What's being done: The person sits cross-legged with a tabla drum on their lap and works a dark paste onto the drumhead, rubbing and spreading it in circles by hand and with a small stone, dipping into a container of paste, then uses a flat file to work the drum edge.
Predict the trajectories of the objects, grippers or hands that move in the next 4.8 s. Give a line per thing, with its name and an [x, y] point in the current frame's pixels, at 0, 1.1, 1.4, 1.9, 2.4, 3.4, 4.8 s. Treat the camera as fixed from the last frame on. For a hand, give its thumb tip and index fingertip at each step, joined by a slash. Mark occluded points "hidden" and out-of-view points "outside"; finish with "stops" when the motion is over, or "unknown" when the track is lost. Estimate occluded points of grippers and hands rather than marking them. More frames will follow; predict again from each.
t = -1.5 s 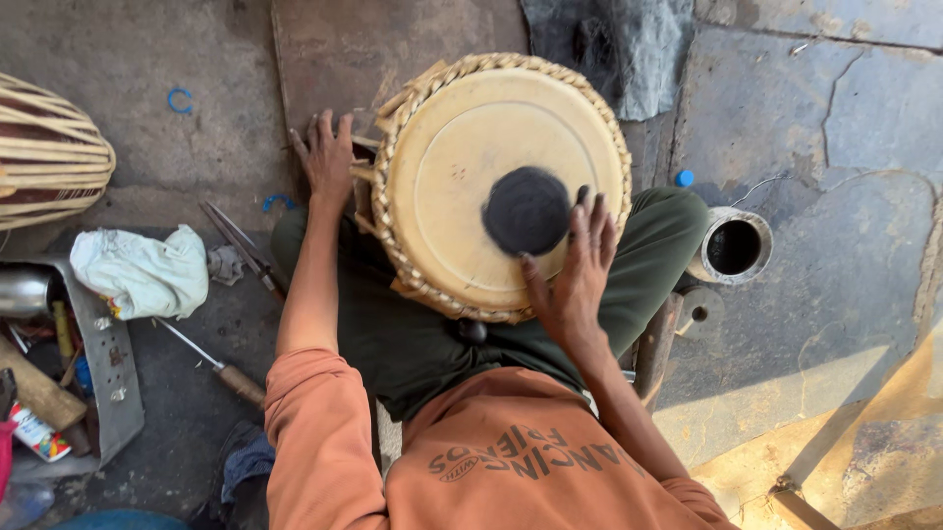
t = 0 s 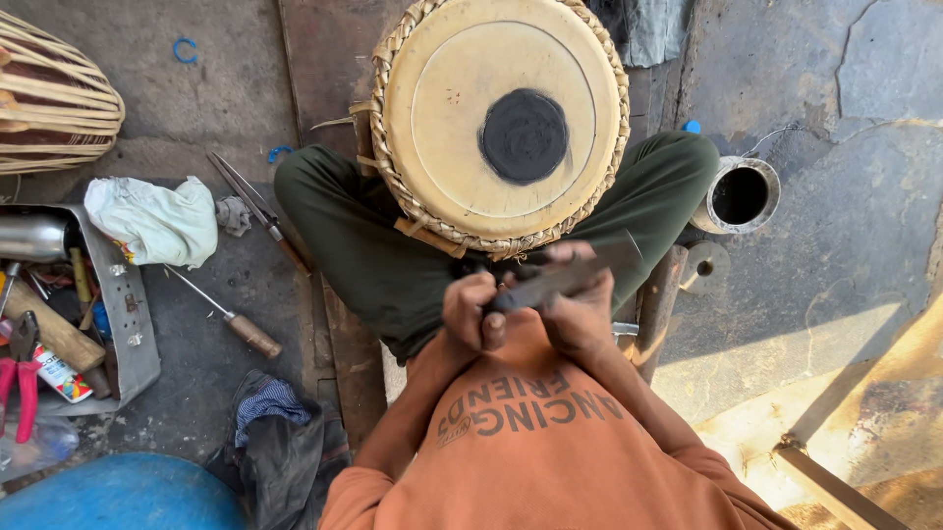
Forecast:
flat flexible metal scraper blade: [563, 275] [598, 205] [621, 228] [616, 244] [605, 212] [415, 202] [525, 128]
left hand: [496, 299]/[489, 279] [517, 259]/[510, 239] [529, 267]/[525, 245] [531, 250]/[528, 231] [525, 238]/[510, 213] [358, 237]/[363, 231] [476, 166]/[479, 141]
right hand: [543, 291]/[551, 242] [601, 236]/[670, 195] [577, 260]/[632, 192] [607, 272]/[560, 164] [654, 241]/[669, 192] unknown

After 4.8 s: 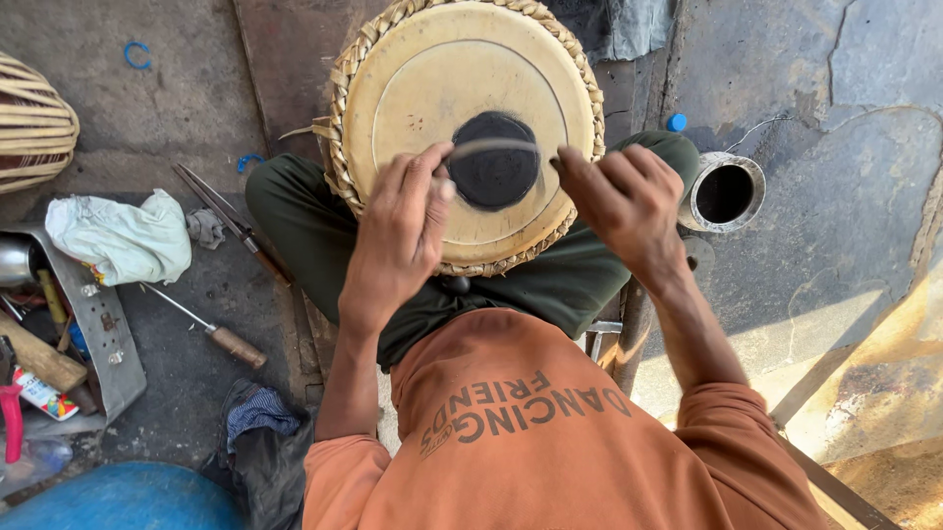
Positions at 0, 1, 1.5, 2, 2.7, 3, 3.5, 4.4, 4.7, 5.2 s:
flat flexible metal scraper blade: [495, 144] [492, 194] [498, 110] [485, 161] [485, 200] [488, 214] [499, 201] [510, 163] [548, 171] [581, 198]
left hand: [445, 186]/[448, 158] [429, 227]/[447, 183] [430, 166]/[455, 115] [429, 208]/[440, 163] [429, 250]/[442, 212] [433, 256]/[448, 221] [433, 251]/[457, 210] [496, 244]/[492, 238] [526, 251]/[520, 247] [555, 271]/[545, 264]
right hand: [551, 170]/[552, 152] [542, 187]/[527, 170] [551, 149]/[540, 125] [538, 188]/[525, 163] [534, 212]/[523, 199] [541, 221]/[525, 207] [553, 203]/[537, 188] [521, 216]/[503, 207] [541, 213]/[519, 200] [648, 152]/[632, 134]

